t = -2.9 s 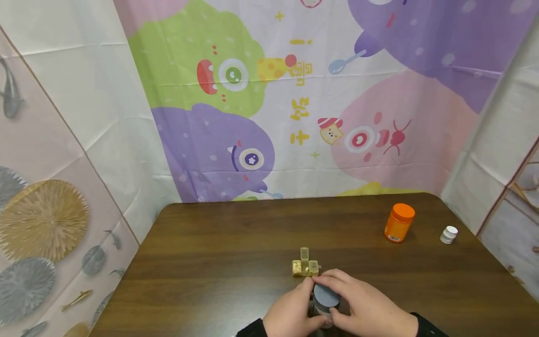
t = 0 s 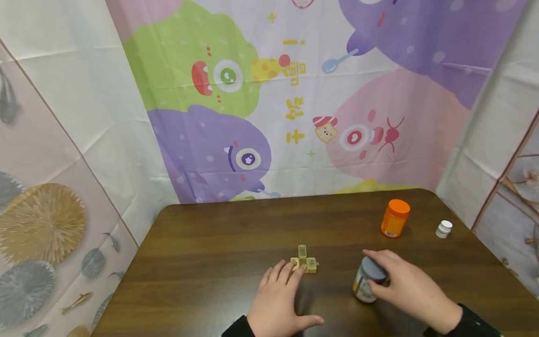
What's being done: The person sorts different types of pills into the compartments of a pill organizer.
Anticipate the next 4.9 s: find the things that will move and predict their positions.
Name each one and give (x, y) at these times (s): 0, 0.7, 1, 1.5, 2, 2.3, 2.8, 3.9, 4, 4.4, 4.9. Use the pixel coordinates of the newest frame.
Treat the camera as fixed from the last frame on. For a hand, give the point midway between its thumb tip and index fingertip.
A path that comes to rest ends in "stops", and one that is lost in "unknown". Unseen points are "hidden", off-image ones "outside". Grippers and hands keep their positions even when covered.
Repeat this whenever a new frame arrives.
pill jar with gray lid: (369, 280) (417, 224) stops
left hand: (309, 284) (285, 276) (283, 275) (281, 260) (296, 262) (296, 265) stops
right hand: (357, 262) (405, 211) (406, 208) (394, 240) (314, 250) (304, 250) (303, 261) (304, 266) (306, 265) stops

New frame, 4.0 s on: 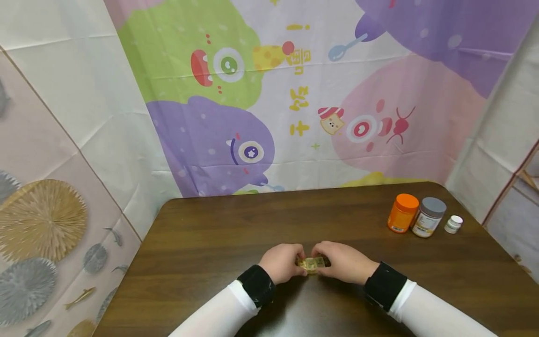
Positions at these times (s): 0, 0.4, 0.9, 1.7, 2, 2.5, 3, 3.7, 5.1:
left hand: (301, 263) (301, 263) (301, 263) (301, 263) (301, 263) (301, 264) (301, 265) (300, 259) (278, 273)
right hand: (310, 262) (314, 263) (313, 264) (314, 264) (314, 263) (311, 250) (310, 250) (320, 245) (438, 220)

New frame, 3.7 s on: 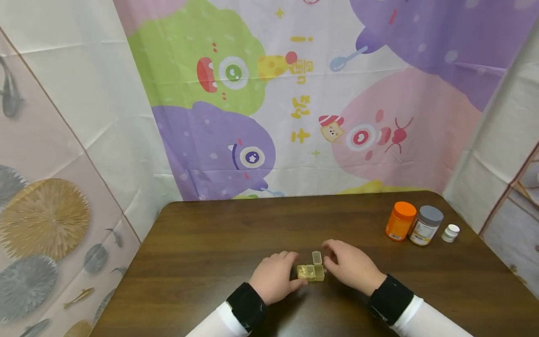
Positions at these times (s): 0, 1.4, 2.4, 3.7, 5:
small white pill bottle: (450, 234) (446, 237) (315, 286) (310, 292) (298, 280)
small white bottle cap: (453, 228) hidden (318, 281) (315, 285) (355, 283)
left hand: (298, 264) (277, 277) (314, 282) (306, 289) (295, 276)
right hand: (319, 250) (435, 228) (307, 278) (306, 282) (345, 282)

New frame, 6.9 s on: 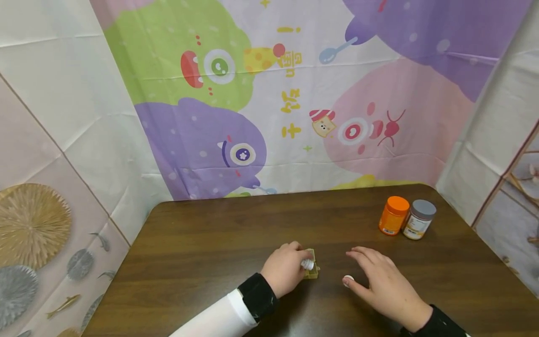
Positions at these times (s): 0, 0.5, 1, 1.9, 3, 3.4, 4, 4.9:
small white pill bottle: (307, 264) (306, 265) (307, 265) (310, 272) (313, 309) stops
small white bottle cap: (347, 280) (347, 280) (347, 280) (347, 280) (333, 291) (317, 303) (314, 303) (314, 306)
left hand: (303, 258) (304, 258) (304, 258) (305, 269) (311, 304) stops
right hand: (339, 262) (338, 263) (339, 263) (337, 272) (323, 285) (310, 300) stops

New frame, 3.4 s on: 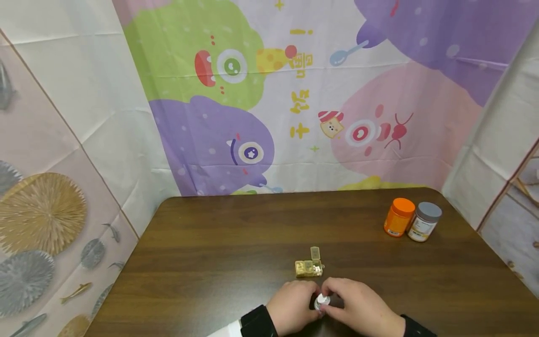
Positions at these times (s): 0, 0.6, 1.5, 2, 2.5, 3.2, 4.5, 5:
small white pill bottle: (318, 305) (317, 305) (317, 307) (316, 306) (316, 306) (317, 305) (439, 254) (442, 237)
small white bottle cap: (323, 299) (320, 299) (319, 302) (317, 301) (318, 301) (318, 301) (445, 248) (447, 231)
left hand: (317, 299) (315, 299) (314, 300) (314, 301) (315, 301) (314, 301) (287, 274) (285, 274)
right hand: (316, 297) (313, 300) (312, 298) (314, 297) (314, 298) (313, 298) (430, 244) (438, 229)

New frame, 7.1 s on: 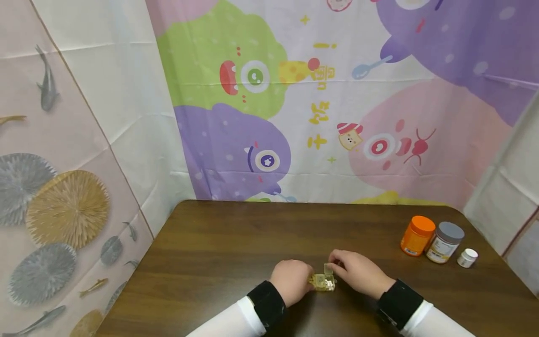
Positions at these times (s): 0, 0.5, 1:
right hand: (323, 263) (325, 278) (324, 278)

